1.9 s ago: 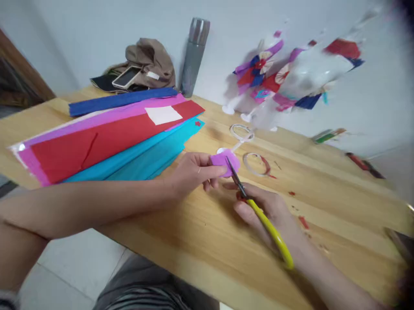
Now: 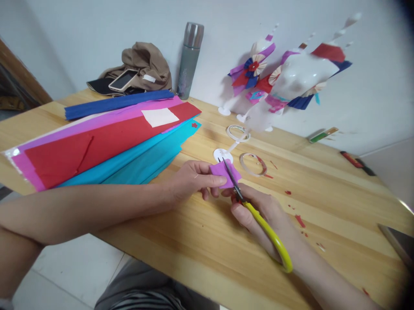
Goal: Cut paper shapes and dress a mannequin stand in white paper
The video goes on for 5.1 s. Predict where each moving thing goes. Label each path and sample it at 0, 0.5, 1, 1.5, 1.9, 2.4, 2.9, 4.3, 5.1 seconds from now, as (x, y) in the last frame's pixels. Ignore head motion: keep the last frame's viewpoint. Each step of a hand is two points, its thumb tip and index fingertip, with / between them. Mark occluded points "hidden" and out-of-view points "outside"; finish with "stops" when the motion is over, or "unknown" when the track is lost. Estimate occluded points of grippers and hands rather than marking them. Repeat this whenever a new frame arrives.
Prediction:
scissors with yellow and red handles: (249, 207) (248, 207) (247, 207) (252, 199) (232, 214) (220, 214) (218, 211) (213, 215) (213, 215)
small purple paper square: (225, 174) (225, 174) (223, 175) (217, 169) (208, 161) (211, 161) (211, 160) (215, 166) (230, 197)
wide purple paper offcut: hidden hidden hidden hidden (253, 192) (253, 192) (253, 192) (277, 198) hidden
left hand: (227, 182)/(223, 190) (228, 183)/(222, 190) (228, 183)/(222, 190) (223, 174)/(220, 180) (214, 164)/(211, 171) (218, 166)/(214, 173) (220, 164)/(211, 172) (223, 172)/(207, 179) (234, 206)/(213, 202)
right hand: (225, 202)/(217, 198) (225, 200)/(218, 200) (223, 199)/(218, 204) (228, 191)/(243, 213) (223, 210)/(229, 207) (213, 214)/(216, 206) (222, 214)/(212, 187) (257, 190)/(263, 202) (226, 195)/(236, 205)

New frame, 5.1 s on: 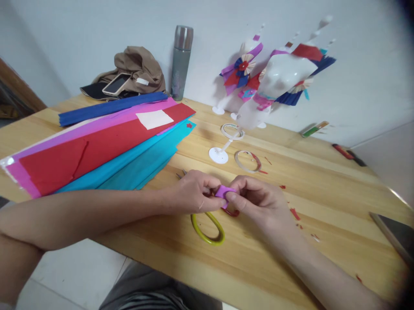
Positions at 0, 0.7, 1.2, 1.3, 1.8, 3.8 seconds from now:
scissors with yellow and red handles: (208, 214) (208, 214) (208, 214) (208, 214) (208, 214) (270, 194)
small purple paper square: (224, 195) (225, 193) (230, 183) (229, 185) (223, 190) (206, 165)
left hand: (229, 203)/(208, 201) (229, 194)/(213, 196) (225, 180)/(213, 196) (230, 180)/(219, 206) (227, 196)/(216, 200) (210, 165)/(198, 174)
right hand: (220, 193)/(230, 203) (229, 186)/(229, 194) (238, 184)/(233, 189) (238, 189)/(229, 195) (231, 190)/(226, 186) (257, 205)/(250, 189)

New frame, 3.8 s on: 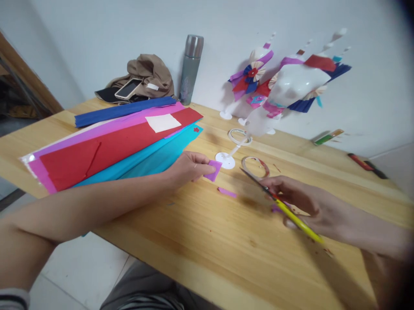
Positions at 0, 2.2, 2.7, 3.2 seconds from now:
scissors with yellow and red handles: (279, 202) (267, 211) (267, 211) (261, 204)
small purple paper square: (213, 170) hidden (222, 184) (215, 168)
right hand: (265, 213)/(258, 196) (246, 214)/(238, 192) (250, 211)/(242, 198) (245, 207)/(236, 194)

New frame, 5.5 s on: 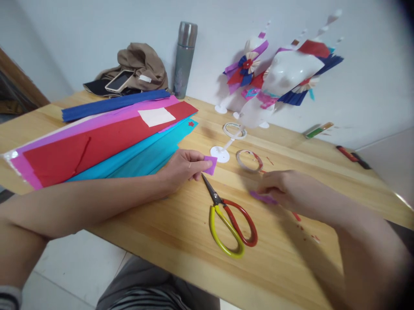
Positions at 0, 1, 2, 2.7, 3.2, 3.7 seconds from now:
scissors with yellow and red handles: (225, 214) (225, 214) (225, 214) (222, 214) (243, 179) (260, 193)
small purple paper square: (210, 164) (230, 174) (227, 181) (212, 167) stops
left hand: (213, 164)/(207, 173) (214, 170)/(220, 166) (229, 194)/(226, 190) (214, 169)/(214, 168) (215, 168)/(213, 168) (219, 167)/(215, 170)
right hand: (256, 188)/(268, 201) (239, 176)/(235, 184) (223, 181)/(226, 188) (229, 217)/(208, 186) (241, 179)/(238, 169) (239, 194)/(233, 175)

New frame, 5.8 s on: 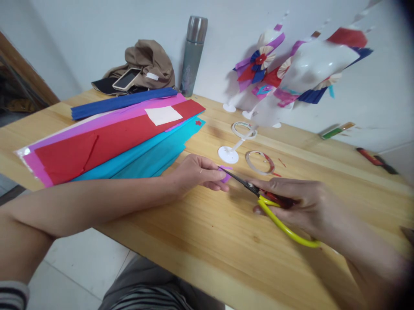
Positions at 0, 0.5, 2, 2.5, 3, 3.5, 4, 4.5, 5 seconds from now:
scissors with yellow and red handles: (267, 200) (259, 196) (219, 211) stops
small purple paper square: (224, 174) (222, 167) (233, 180) (237, 180) (234, 181) (233, 181) stops
left hand: (237, 178)/(228, 180) (232, 165)/(225, 170) (242, 183)/(237, 184) (242, 183)/(233, 176) (230, 181)/(223, 191) (227, 180)/(223, 188) (227, 180)/(223, 185) (230, 180)/(224, 187) (230, 182)/(227, 189)
right hand: (252, 199)/(243, 187) (250, 198)/(237, 182) (224, 185)/(224, 180) (235, 179)/(239, 181) (231, 183)/(235, 190) (228, 183)/(237, 188) (233, 182)/(239, 184) (235, 188)/(223, 190) (234, 185)/(229, 188)

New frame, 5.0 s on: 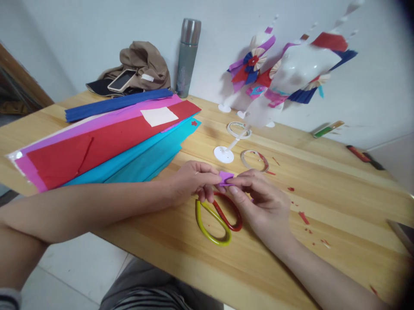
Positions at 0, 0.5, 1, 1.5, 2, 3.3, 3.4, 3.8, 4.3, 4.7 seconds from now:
left hand: (225, 181)/(222, 189) (237, 179)/(226, 190) (238, 181)/(224, 187) (238, 185)/(228, 186) (235, 189)/(229, 191) (224, 188)/(230, 189) (223, 189)/(229, 190) (226, 190)/(226, 186) (231, 190)/(221, 195) (232, 193)/(221, 197)
right hand: (228, 184)/(224, 188) (227, 182)/(226, 191) (226, 184)/(224, 191) (229, 184)/(227, 187) (228, 183)/(229, 187) (219, 187)/(222, 185) (219, 186)/(222, 187) (220, 184)/(227, 195) (226, 182)/(228, 192) (223, 184)/(231, 193)

